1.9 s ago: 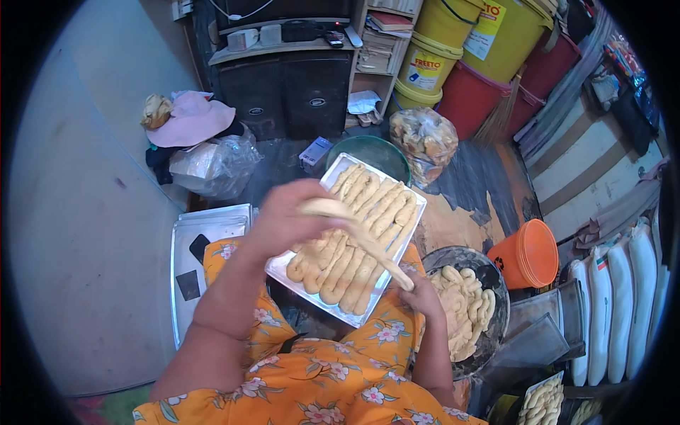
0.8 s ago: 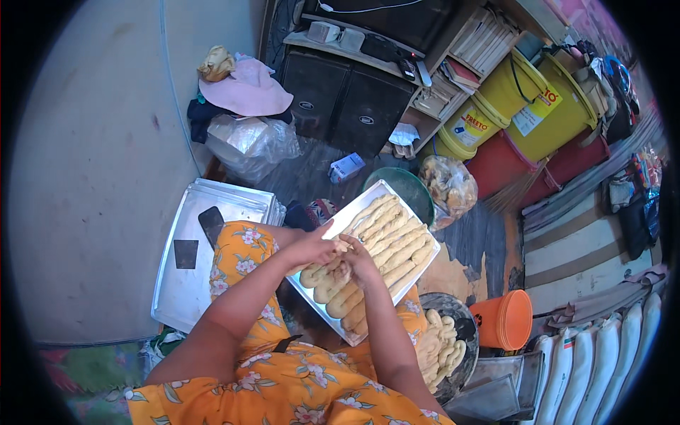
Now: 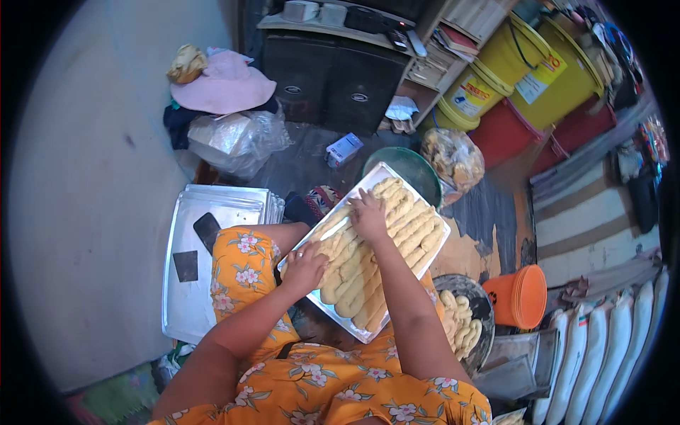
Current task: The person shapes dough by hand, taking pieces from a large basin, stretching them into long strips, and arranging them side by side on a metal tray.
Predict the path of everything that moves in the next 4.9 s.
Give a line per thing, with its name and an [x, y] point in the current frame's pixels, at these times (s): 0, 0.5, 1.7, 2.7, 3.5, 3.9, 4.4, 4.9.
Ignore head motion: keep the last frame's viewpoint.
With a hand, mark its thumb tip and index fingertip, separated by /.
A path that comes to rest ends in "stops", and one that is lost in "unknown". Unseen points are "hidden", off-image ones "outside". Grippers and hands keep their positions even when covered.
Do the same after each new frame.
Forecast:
dough strip: [335, 228] [347, 222] stops
long dough strip: hidden hidden [444, 346] [416, 349] [435, 357] [430, 360] [403, 356] [440, 349]
left hand: [324, 274]/[330, 256] [309, 260]/[302, 242] [445, 349]/[449, 332] [440, 334]/[439, 331] [437, 338]/[437, 336] [441, 340]/[440, 337] unknown
right hand: [353, 215]/[350, 200] [311, 255]/[317, 230] [440, 350]/[441, 343] [403, 360]/[406, 358] [462, 367]/[456, 362] [440, 363]/[448, 363] [427, 358]/[424, 358] [432, 349]/[433, 346]

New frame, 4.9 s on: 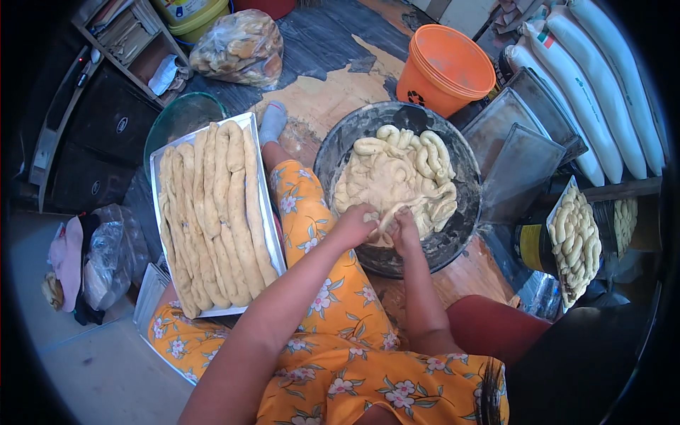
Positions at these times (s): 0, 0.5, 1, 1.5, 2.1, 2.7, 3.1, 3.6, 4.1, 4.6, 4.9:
metal tray of dough strips: [216, 217] [216, 217] [216, 217] [216, 217] [216, 217] [216, 217] [221, 222] [225, 227] [223, 235] stops
stacked green plastic basins: [183, 119] [183, 119] [183, 119] [183, 119] [183, 119] [183, 119] [183, 119] [183, 119] [177, 135] [216, 116] [230, 97]
long dough strip: [398, 210] [405, 201] [396, 192] [405, 184] [391, 147] [381, 206] [342, 147] hidden hidden hidden hidden
left hand: [379, 224]/[371, 211] [376, 210]/[373, 210] [353, 181]/[354, 183] [352, 174]/[354, 176] [351, 175]/[353, 177] [367, 209]/[367, 191] [149, 205]/[145, 197] [179, 283]/[188, 279] [177, 295]/[187, 291] [181, 289]/[190, 289] [180, 288]/[188, 288]
right hand: [394, 215]/[395, 208] [410, 206]/[411, 208] [443, 212]/[447, 209] [453, 199]/[456, 192] [435, 118]/[435, 110] [390, 225]/[398, 211] [340, 158]/[344, 142] [238, 175]/[246, 171] [227, 122]/[232, 124] [271, 115]/[273, 111] [270, 113]/[293, 117]

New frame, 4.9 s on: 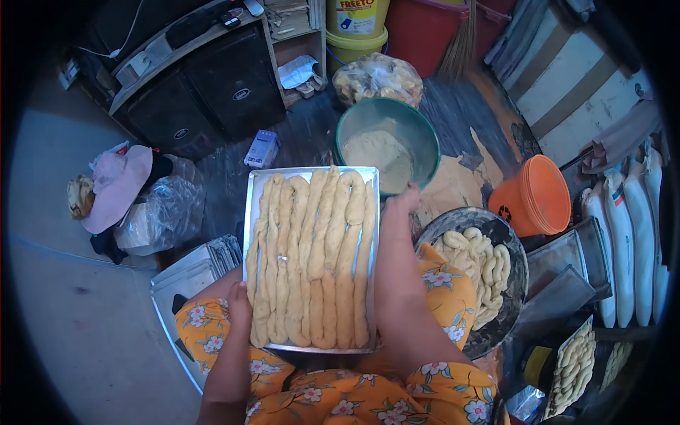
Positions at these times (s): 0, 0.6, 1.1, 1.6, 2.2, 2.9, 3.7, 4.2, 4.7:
metal tray of dough strips: [310, 258] [321, 262] [322, 252] [318, 249] [315, 237] [329, 242] [319, 237] stops
stacked green plastic basins: [388, 147] [391, 142] [434, 164] [450, 166] [450, 166] [450, 166] [446, 168] [436, 178] [433, 182]
left hand: [243, 283]/[250, 287] [247, 284]/[256, 287] [247, 276]/[257, 278] [252, 272]/[268, 271] [251, 260]/[264, 257] [258, 266]/[271, 262] [409, 228]/[414, 199] [414, 261]/[420, 230] [419, 267]/[420, 236]
right hand: [409, 179]/[420, 190] [428, 147]/[425, 145] [433, 202]/[439, 201] [371, 235]/[362, 241] [373, 224]/[372, 228] [382, 231]/[374, 233] [418, 209]/[424, 212] [428, 179]/[440, 164] [396, 207]/[395, 218]

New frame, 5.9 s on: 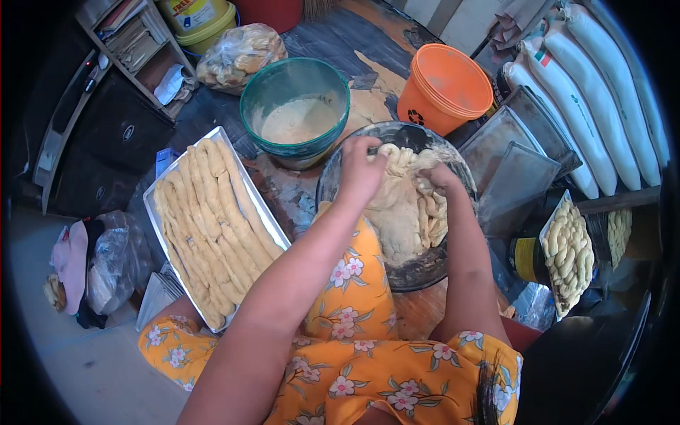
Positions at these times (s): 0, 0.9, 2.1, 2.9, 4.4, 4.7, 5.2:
long dough strip: [402, 159] [372, 176] [362, 93] [163, 109] [139, 138] [153, 138] [203, 157]
left hand: [386, 161]/[378, 147] [373, 161]/[366, 153] unknown
right hand: [422, 166]/[419, 166] [370, 203]/[377, 195] [373, 218]/[379, 216] [131, 19]/[114, 48] [101, 123]/[100, 135] [137, 102]/[131, 116] [221, 124]/[217, 133]

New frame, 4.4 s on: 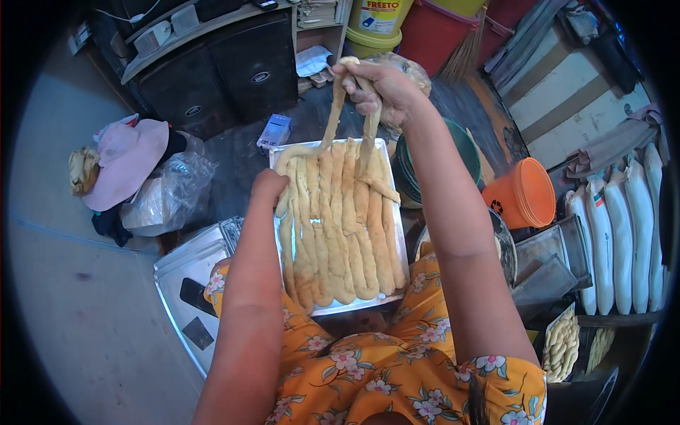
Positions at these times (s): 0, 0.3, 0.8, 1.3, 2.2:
long dough strip: [338, 101] [361, 115] [385, 161] [352, 168] [326, 172]
left hand: [288, 181]/[280, 187] [366, 185]/[359, 165] [375, 154]/[386, 173] [332, 151]/[337, 159] [302, 197]/[310, 179]
right hand: [351, 63]/[337, 71] [386, 80]/[373, 85] [399, 142]/[388, 146] [380, 235]/[377, 221] [334, 255]/[343, 218]

